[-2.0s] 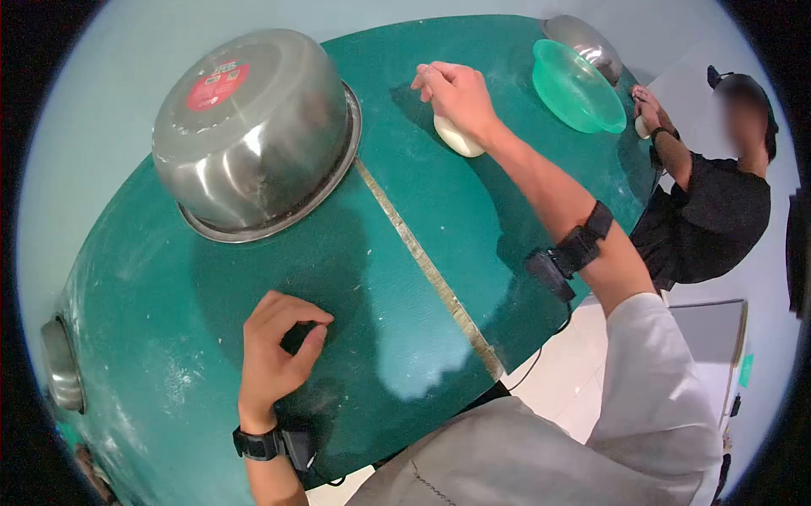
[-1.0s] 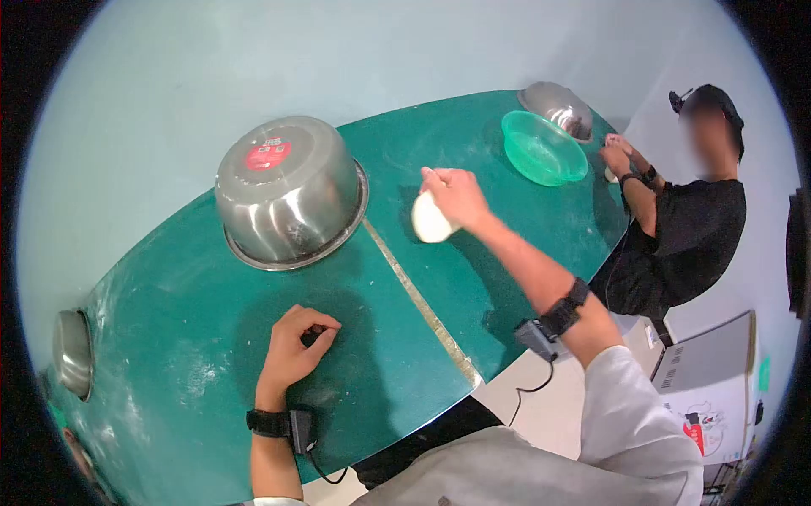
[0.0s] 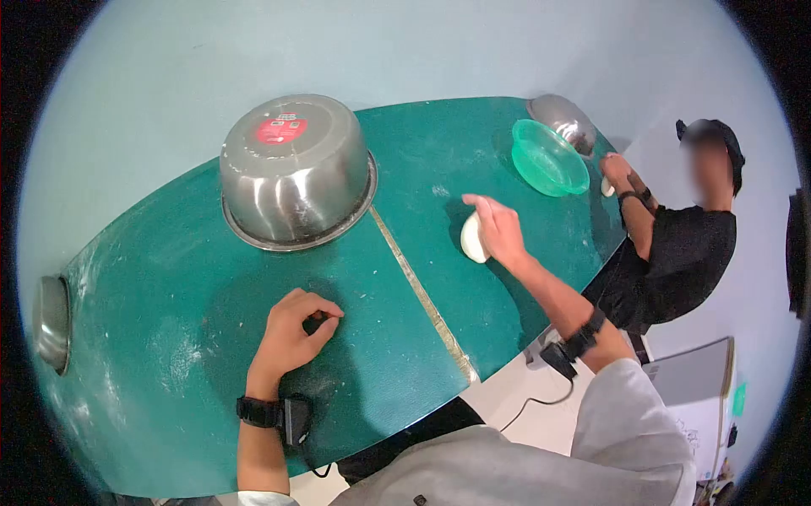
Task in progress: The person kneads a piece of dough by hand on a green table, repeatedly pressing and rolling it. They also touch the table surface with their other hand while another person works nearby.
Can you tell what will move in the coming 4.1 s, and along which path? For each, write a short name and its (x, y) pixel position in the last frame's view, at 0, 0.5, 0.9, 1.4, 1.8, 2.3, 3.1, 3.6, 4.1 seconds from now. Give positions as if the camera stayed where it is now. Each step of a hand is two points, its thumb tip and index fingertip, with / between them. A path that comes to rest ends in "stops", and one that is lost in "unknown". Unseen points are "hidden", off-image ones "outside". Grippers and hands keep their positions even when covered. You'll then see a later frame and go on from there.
white dough ball: (479, 237) (461, 250) (452, 217) (467, 218) (455, 236) (455, 207) (472, 213) (462, 203) (438, 200)
right hand: (476, 203)/(471, 200) (451, 222)/(441, 235) (447, 150)/(442, 185) (486, 165)/(455, 197) (429, 204)/(439, 209) (439, 167)/(447, 175) (402, 211)/(424, 208) (490, 148)/(473, 152) (437, 190)/(453, 173)

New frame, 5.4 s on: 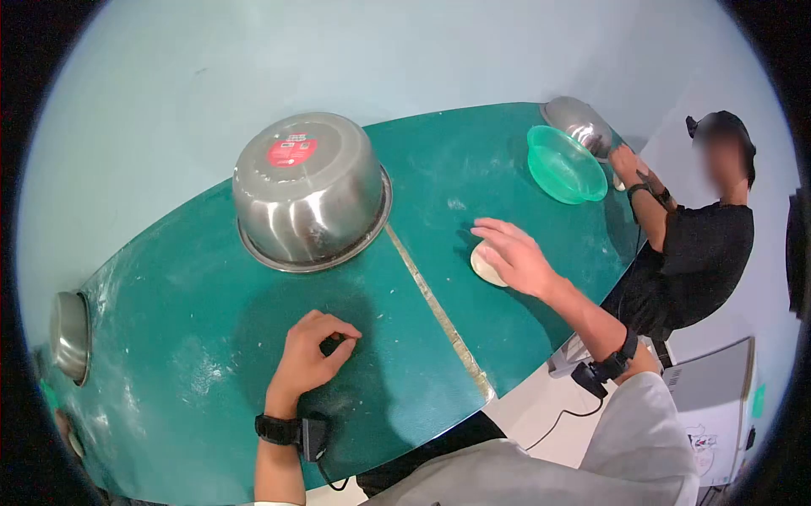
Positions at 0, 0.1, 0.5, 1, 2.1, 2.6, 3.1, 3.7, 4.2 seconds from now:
white dough ball: (492, 263) (493, 265) (494, 271) (473, 261) hidden (485, 234) (506, 295) (489, 273) hidden
right hand: (486, 250)/(478, 233) (489, 243)/(478, 231) (496, 249)/(480, 252) (432, 230)/(448, 238) (428, 222)/(449, 237) (484, 200)/(473, 209) (464, 279)/(481, 277) (443, 228)/(453, 242) (467, 276)/(472, 252)

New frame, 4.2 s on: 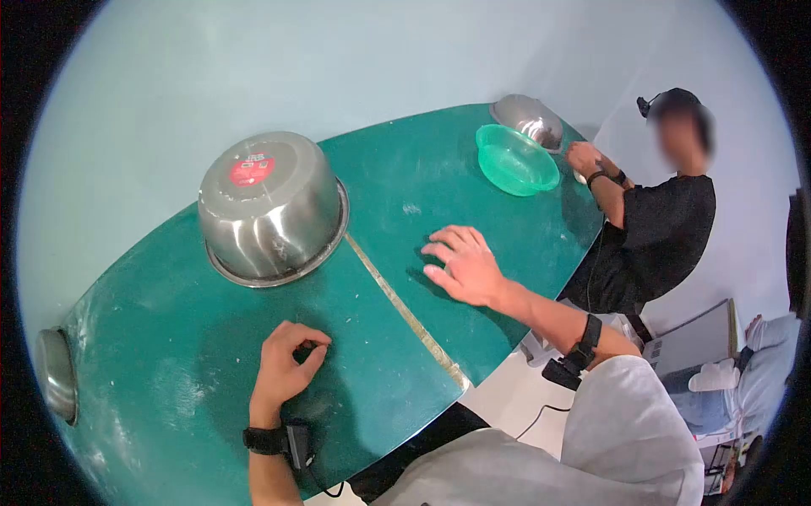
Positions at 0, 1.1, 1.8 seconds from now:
white dough ball: hidden (450, 294) (435, 258)
right hand: (427, 273)/(429, 250) (433, 284)/(431, 272) (415, 224)/(418, 223)

